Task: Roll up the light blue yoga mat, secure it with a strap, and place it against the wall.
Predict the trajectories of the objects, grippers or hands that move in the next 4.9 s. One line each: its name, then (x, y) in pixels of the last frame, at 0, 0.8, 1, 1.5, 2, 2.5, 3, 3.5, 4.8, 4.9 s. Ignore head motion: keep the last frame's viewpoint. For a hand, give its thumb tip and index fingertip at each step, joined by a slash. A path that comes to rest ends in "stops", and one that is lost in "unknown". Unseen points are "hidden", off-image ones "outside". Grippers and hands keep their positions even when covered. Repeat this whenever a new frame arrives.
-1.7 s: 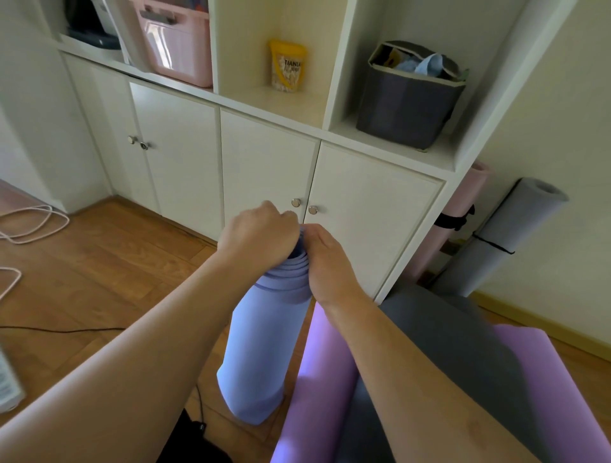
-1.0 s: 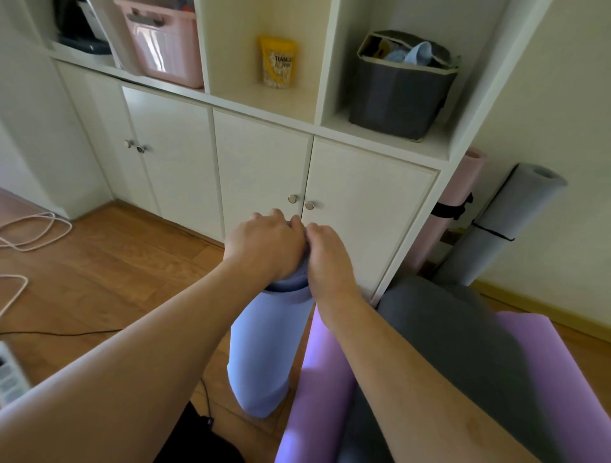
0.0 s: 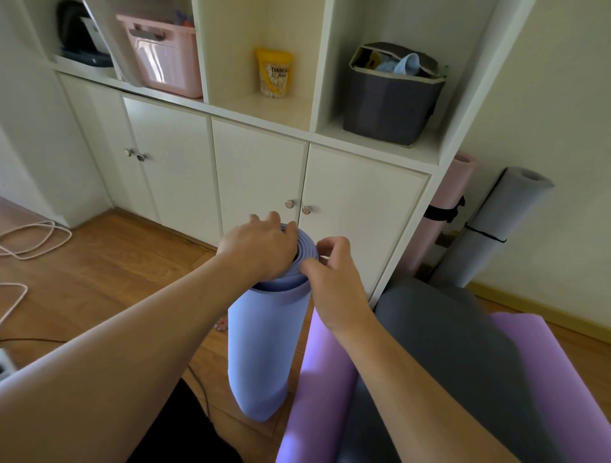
light blue yoga mat: (267, 327) (263, 327) (261, 326) (259, 325) (265, 324) (262, 325) (257, 326) (250, 317) (319, 311) (348, 314)
left hand: (283, 242)/(276, 229) (275, 243)/(277, 222) (274, 240)/(275, 219) (278, 231)/(268, 215) (293, 231)/(278, 225) (277, 222)/(269, 240) (227, 223)/(231, 251) (236, 192)/(227, 217) (390, 295)/(378, 229) (432, 300)/(421, 236)
right hand: (301, 267)/(311, 252) (304, 290)/(300, 314) (304, 297)/(296, 314) (295, 281)/(285, 290) (284, 284)/(302, 286) (281, 276)/(282, 258) (285, 279)/(283, 266) (282, 281)/(272, 264) (381, 285)/(383, 260) (418, 293)/(438, 252)

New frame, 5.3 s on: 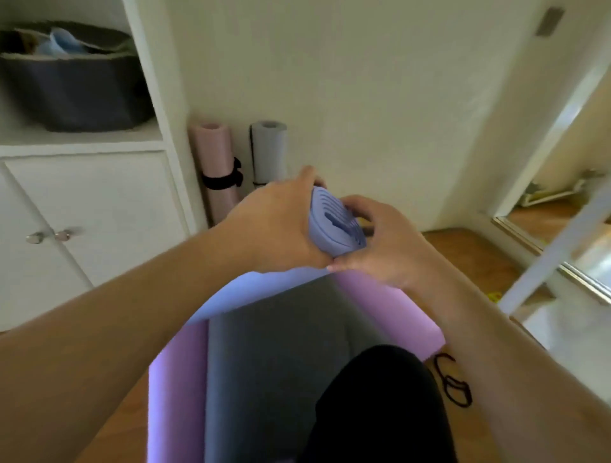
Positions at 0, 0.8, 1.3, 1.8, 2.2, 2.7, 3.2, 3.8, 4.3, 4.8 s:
light blue yoga mat: (253, 288) (426, 335) (415, 314) (408, 309) (385, 283) (33, 300) outside outside outside outside
black elastic strap loop: hidden outside outside (511, 452) (510, 297) (140, 202) outside outside outside outside
left hand: (341, 258)/(322, 198) (513, 352)/(521, 304) (495, 390)/(510, 357) (492, 381)/(505, 346) (462, 265)/(464, 221) (132, 226)/(82, 149) outside outside outside outside
right hand: (325, 270)/(326, 211) (505, 351)/(516, 315) outside outside/(493, 451) (491, 292)/(488, 275) (152, 211)/(162, 186) outside outside outside outside

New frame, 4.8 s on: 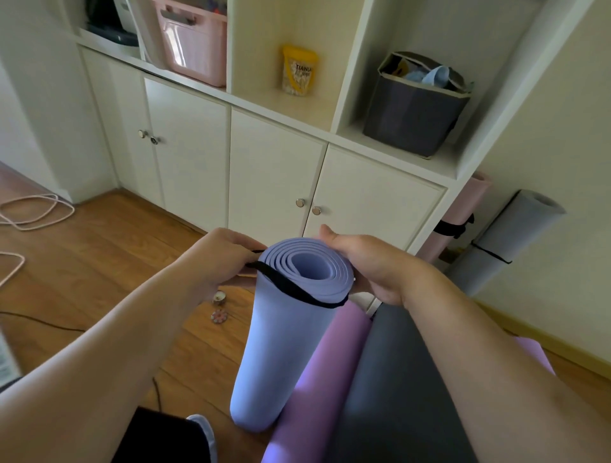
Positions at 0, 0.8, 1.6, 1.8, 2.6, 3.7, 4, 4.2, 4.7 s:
light blue yoga mat: (283, 336) (283, 337) (287, 329) (291, 324) (317, 309) outside outside (582, 268) (568, 268)
black elastic strap loop: (294, 290) (289, 327) (279, 363) (283, 358) (335, 331) outside (608, 279) (579, 284) (566, 282)
left hand: (261, 260)/(272, 258) (244, 301)/(262, 303) (242, 333)/(240, 341) (255, 323)/(248, 328) (331, 317)/(312, 271) outside (602, 279)/(601, 254) (570, 283)/(570, 261) (554, 277)/(555, 264)
right hand: (319, 227)/(302, 256) (321, 261)/(299, 274) (320, 332)/(315, 340) (331, 319)/(331, 326) (331, 321)/(339, 284) outside (593, 278)/outside (568, 282)/(599, 267) (561, 282)/(585, 267)

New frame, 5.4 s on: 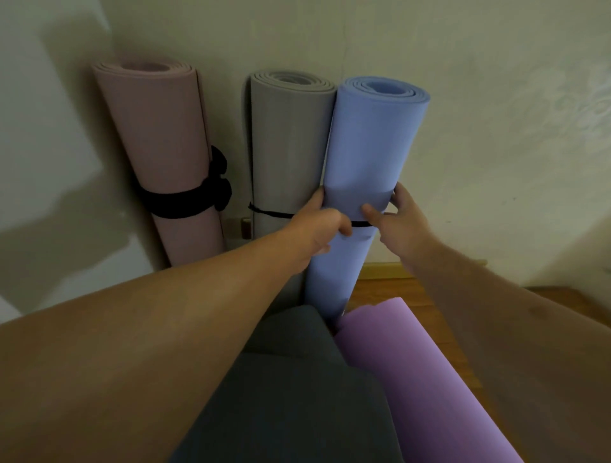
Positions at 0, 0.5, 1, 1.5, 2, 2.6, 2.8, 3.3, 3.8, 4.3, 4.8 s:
light blue yoga mat: (355, 202) (368, 202) (367, 203) (382, 204) (376, 204) (396, 196) (423, 155) hidden hidden hidden hidden
black elastic strap loop: (359, 224) (371, 224) (371, 219) (377, 222) (369, 221) (381, 232) (405, 207) (509, 290) hidden hidden hidden
left hand: (351, 236)/(337, 187) (363, 223)/(356, 174) (361, 221)/(345, 176) (358, 231)/(336, 190) (370, 188)/(348, 133) (405, 62)/(366, 99) outside/(407, 19) unknown
right hand: (364, 202)/(379, 178) (368, 196)/(391, 180) (368, 196)/(391, 174) (380, 207)/(413, 185) (365, 169)/(418, 142) (380, 181)/(435, 129) (397, 148)/(465, 68) (510, 202)/outside unknown

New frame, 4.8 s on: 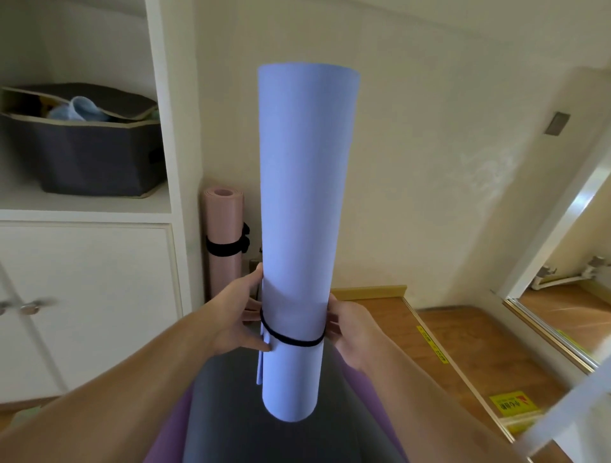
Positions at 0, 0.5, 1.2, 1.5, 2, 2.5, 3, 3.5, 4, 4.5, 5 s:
light blue yoga mat: (301, 248) (313, 249) (318, 262) (298, 270) (306, 305) (300, 317) (302, 349) (307, 347) (294, 360) (291, 307) (207, 290)
black elastic strap loop: (292, 341) (284, 364) (292, 359) (291, 366) (287, 374) (278, 389) (280, 403) (284, 407) (275, 414) (252, 388) (226, 309)
left hand: (275, 267)/(272, 299) (273, 299)/(275, 309) (275, 295)/(279, 310) (280, 262)/(283, 299) (277, 286)/(276, 313) (286, 215)/(296, 217) (354, 322)/(300, 244) (363, 316)/(322, 232) (341, 340)/(298, 248) (317, 339)/(283, 249) (178, 237)/(156, 231)
right hand: (327, 309)/(314, 303) (315, 345)/(304, 339) (341, 350)/(327, 336) (321, 288)/(311, 317) (333, 342)/(323, 323) (347, 274)/(336, 253) (341, 216)/(319, 219) (330, 221)/(348, 228) (309, 323)/(300, 246) (353, 237)/(346, 174) (304, 353)/(326, 357)

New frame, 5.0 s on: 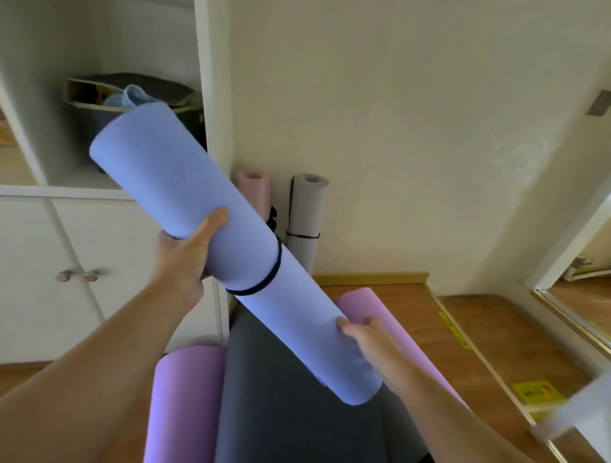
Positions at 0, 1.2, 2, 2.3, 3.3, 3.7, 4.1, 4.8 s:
light blue yoga mat: (248, 260) (284, 329) (255, 394) (254, 392) (269, 276) (362, 208) (379, 192) (348, 212)
black elastic strap loop: (264, 277) (233, 397) (226, 422) (224, 420) (253, 343) (357, 260) (368, 231) (341, 240)
left hand: (226, 210)/(205, 205) (308, 341)/(287, 286) (322, 349)/(303, 279) (315, 351)/(303, 283) (333, 203)/(272, 122) (376, 165)/(352, 113) (381, 173)/(374, 137) (350, 200)/(346, 179)
right hand: (333, 320)/(353, 328) (306, 310)/(321, 263) (321, 353)/(320, 366) (322, 343)/(321, 359) (252, 280)/(305, 226) (352, 199)/(384, 161) (376, 191)/(399, 163) (353, 211)/(365, 192)

